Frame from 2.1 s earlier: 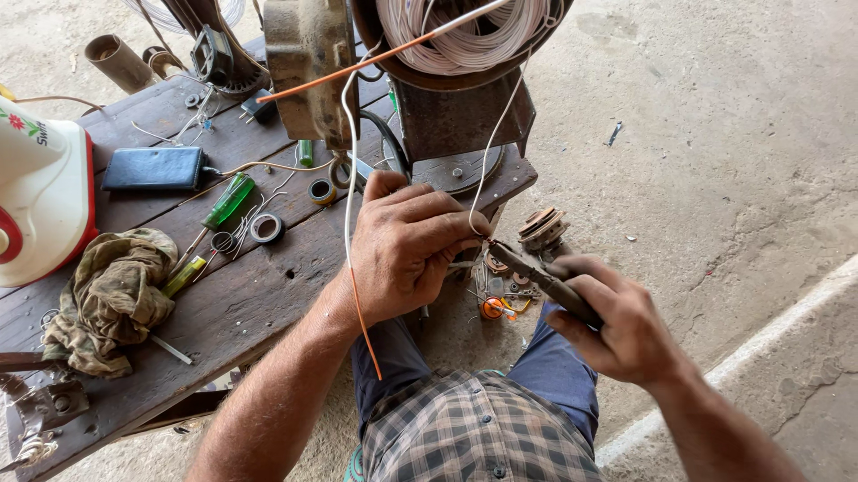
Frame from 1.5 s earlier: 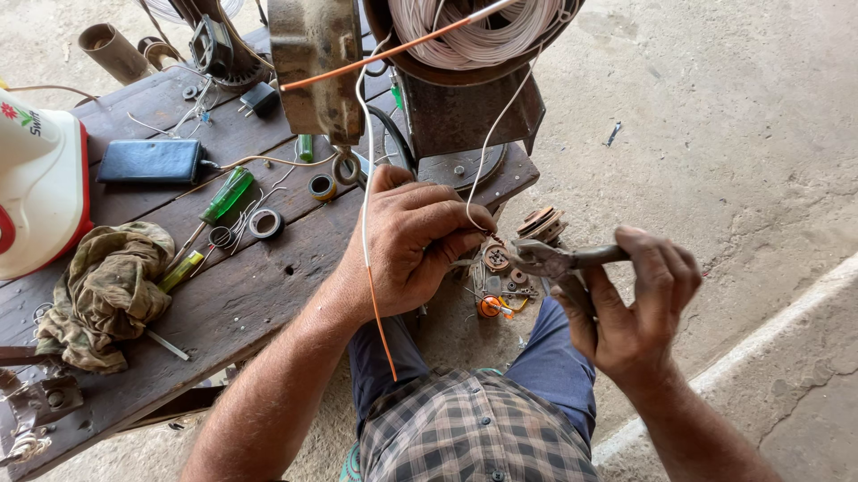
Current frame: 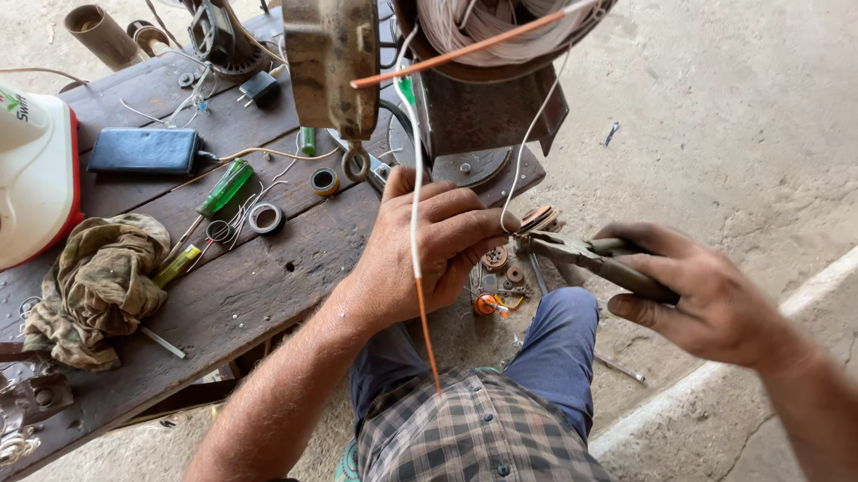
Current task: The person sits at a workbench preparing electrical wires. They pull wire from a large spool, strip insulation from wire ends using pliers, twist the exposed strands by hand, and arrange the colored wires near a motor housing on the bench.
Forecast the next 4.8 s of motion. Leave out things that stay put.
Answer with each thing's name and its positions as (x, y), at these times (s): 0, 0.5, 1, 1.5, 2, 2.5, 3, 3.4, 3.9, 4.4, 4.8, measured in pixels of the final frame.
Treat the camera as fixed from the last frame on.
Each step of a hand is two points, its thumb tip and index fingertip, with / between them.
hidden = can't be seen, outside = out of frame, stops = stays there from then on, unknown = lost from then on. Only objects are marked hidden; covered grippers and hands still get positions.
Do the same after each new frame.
dark-handled pliers: (587, 257) (586, 244) (589, 245) (586, 241) (547, 243) (521, 241) (518, 238) (560, 244) (586, 239) (570, 300) (583, 251)
thin white lead wire: (528, 134) (527, 129) (525, 126) (527, 125) (512, 119) (503, 123) (500, 113) (504, 120) (527, 121) (528, 126) (521, 123)
left hand: (501, 245)/(510, 223) (506, 247)/(510, 225) (506, 243)/(508, 226) (508, 239)/(510, 224) (499, 239)/(502, 216) (482, 239)/(489, 214) (487, 233)/(492, 213) (492, 234)/(501, 217) (505, 237)/(509, 223) (503, 240)/(510, 225) (513, 244)/(512, 218)
right hand: (614, 309)/(610, 284) (592, 265)/(631, 230) (604, 264)/(637, 237) (616, 254)/(641, 228) (530, 274)/(562, 222) (489, 274)/(533, 237) (490, 267)/(533, 243) (534, 267)/(574, 242) (593, 258)/(639, 246) (594, 324)/(598, 328) (586, 294)/(588, 266)

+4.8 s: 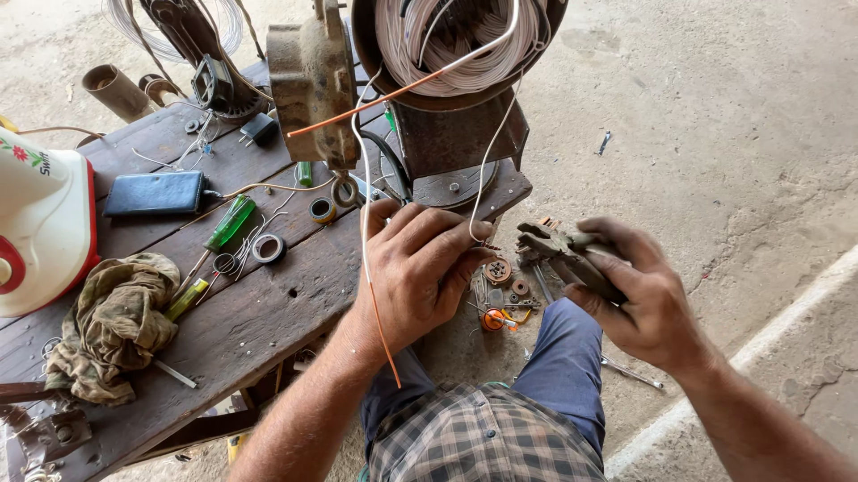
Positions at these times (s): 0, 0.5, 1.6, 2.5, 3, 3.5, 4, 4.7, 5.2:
dark-handled pliers: (566, 257) (559, 255) (539, 272) (469, 210) (449, 190) (461, 190) stops
thin white lead wire: (492, 142) (498, 138) (495, 141) (520, 125) (520, 125) (550, 83) (577, 87) (563, 80) (557, 81)
black cable with red, yellow and blue cores: (404, 179) (402, 183) (404, 200) (408, 212) (408, 201) (395, 171) (427, 205) (414, 192) (418, 190)
left hand: (490, 254)/(486, 230) (481, 256)/(481, 231) (484, 249)/(466, 233) (392, 274)/(405, 233) (400, 293)/(421, 260) (459, 248)/(455, 216) (447, 228)/(430, 185) (418, 291)/(446, 267) (419, 196)/(421, 197)
right hand: (572, 299)/(573, 272) (585, 277)/(608, 253) (561, 312)/(562, 309) (475, 237)/(487, 214) (459, 212)/(467, 199) (536, 189)/(500, 185) (576, 179)/(557, 162) (505, 214)/(493, 204) (509, 207)/(493, 198)

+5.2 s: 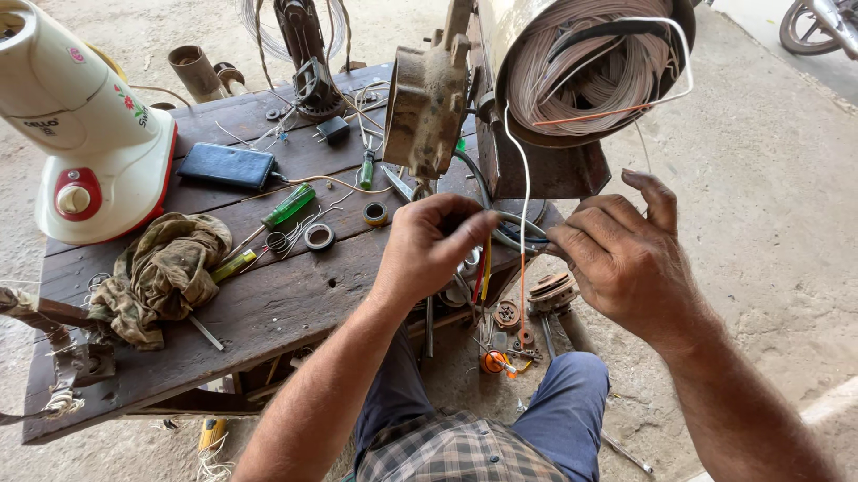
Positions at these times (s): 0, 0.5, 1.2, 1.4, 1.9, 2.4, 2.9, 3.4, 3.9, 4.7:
dark-handled pliers: (513, 225) (513, 225) (504, 232) (494, 230) (495, 280) (503, 279) (497, 286) (512, 297) (560, 313) (518, 237)
thin white lead wire: (643, 147) (644, 148) (653, 189) stops
black cable with red, yellow and blue cores: (488, 214) (489, 215) (488, 213) (486, 210) (486, 213) (487, 213) (489, 227) (497, 239) (476, 215) (480, 233)
left hand: (490, 218)/(487, 221) (476, 211)/(482, 224) (479, 240)/(481, 209) (479, 232)/(476, 181) (479, 268)/(489, 179) (479, 262)/(488, 190) (466, 201)/(483, 179) (467, 201)/(479, 189) (460, 198)/(471, 167) (472, 240)/(488, 223)
right hand: (567, 246)/(556, 235) (569, 237)/(557, 231) (489, 253)/(508, 231) (485, 237)/(504, 217) (480, 304)/(477, 290) (496, 306)/(490, 300) (508, 327)/(489, 335) (512, 346)/(516, 353) (552, 336)/(567, 341) (500, 321)/(514, 307)

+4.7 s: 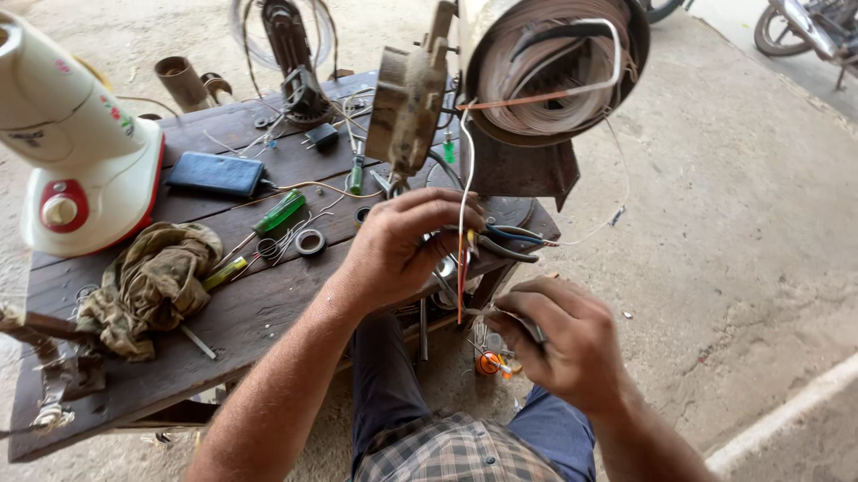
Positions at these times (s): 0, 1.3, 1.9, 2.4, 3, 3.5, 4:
white lead wire with bare copper end: (465, 201) (556, 206) (576, 217) (503, 244) (504, 233) (487, 221) (502, 210)
black cable with red, yellow and blue cores: (469, 230) (478, 225) (480, 226) (471, 216) (472, 215) (475, 215) (479, 207)
left hand: (463, 237)/(477, 220) (476, 217)/(488, 208) (474, 248)/(477, 212) (469, 260)/(462, 228) (462, 255)/(455, 222) (462, 268)/(457, 249) (473, 253)/(472, 229)
right hand: (492, 317)/(506, 302) (524, 194)/(538, 184) (610, 294)/(629, 290) (524, 318)/(547, 314) (540, 303)/(558, 301) (522, 294)/(542, 289) (536, 289)/(556, 284)

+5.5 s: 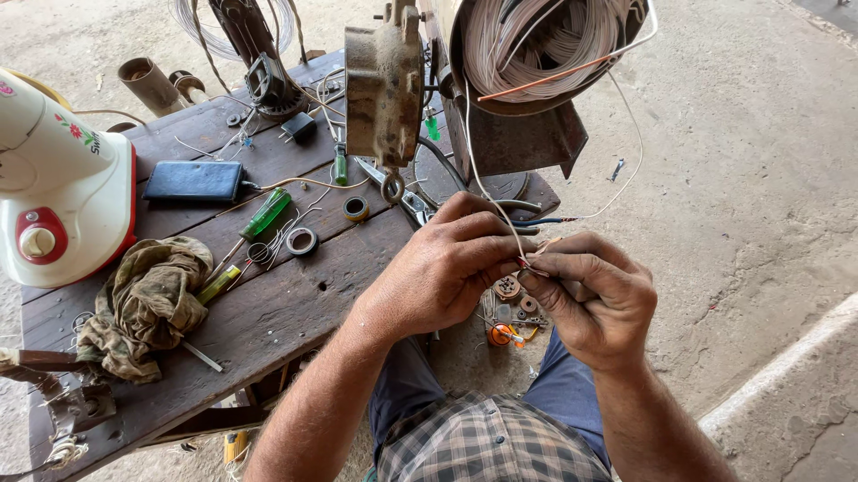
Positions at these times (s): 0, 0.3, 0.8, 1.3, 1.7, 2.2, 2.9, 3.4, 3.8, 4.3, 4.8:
white lead wire with bare copper end: (485, 194) (486, 190) (480, 192) (473, 190) (473, 186) (469, 183) (467, 181) (476, 186) (477, 184) (476, 185) (469, 176)
black cable with red, yellow and blue cores: (460, 183) (460, 181) (458, 183) (468, 202) stops
right hand: (526, 275)/(537, 263) (527, 268)/(534, 258) (529, 271)/(540, 255) (540, 259)/(550, 254) (572, 246)/(557, 252) (567, 265)/(570, 247) (580, 257)/(566, 262) (551, 263)/(562, 249) (567, 255)/(576, 240) (565, 260)/(556, 258) (547, 264)/(567, 254)

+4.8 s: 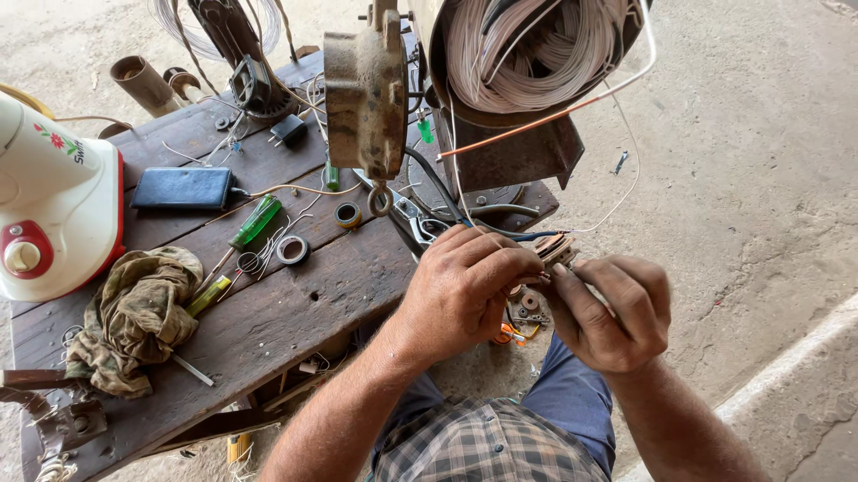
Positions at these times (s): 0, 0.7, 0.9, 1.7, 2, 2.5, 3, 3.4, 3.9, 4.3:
dark-handled pliers: (493, 213) (493, 213) (493, 213) (493, 213) (493, 213) (493, 213) (493, 213) (493, 213) (496, 236) (568, 312)
white lead wire with bare copper end: (459, 187) (456, 185) (458, 182) (444, 189) (444, 189) (442, 187) (447, 194) (440, 207) stops
left hand: (507, 287)/(534, 265) (508, 282)/(531, 265) (509, 281)/(533, 260) (516, 274)/(526, 262) (515, 273)/(526, 261) (507, 276)/(526, 262) (499, 281)/(527, 265) (505, 292)/(497, 260) (466, 303)/(455, 278) (492, 300)/(507, 269)
right hand: (542, 279)/(563, 270) (560, 282)/(561, 266) (548, 280)/(563, 271) (543, 285)/(579, 278) (543, 279)/(556, 266) (543, 279)/(568, 259) (576, 269)/(553, 287) (512, 245)/(527, 232) (482, 243)/(503, 237) (550, 339)/(548, 326)

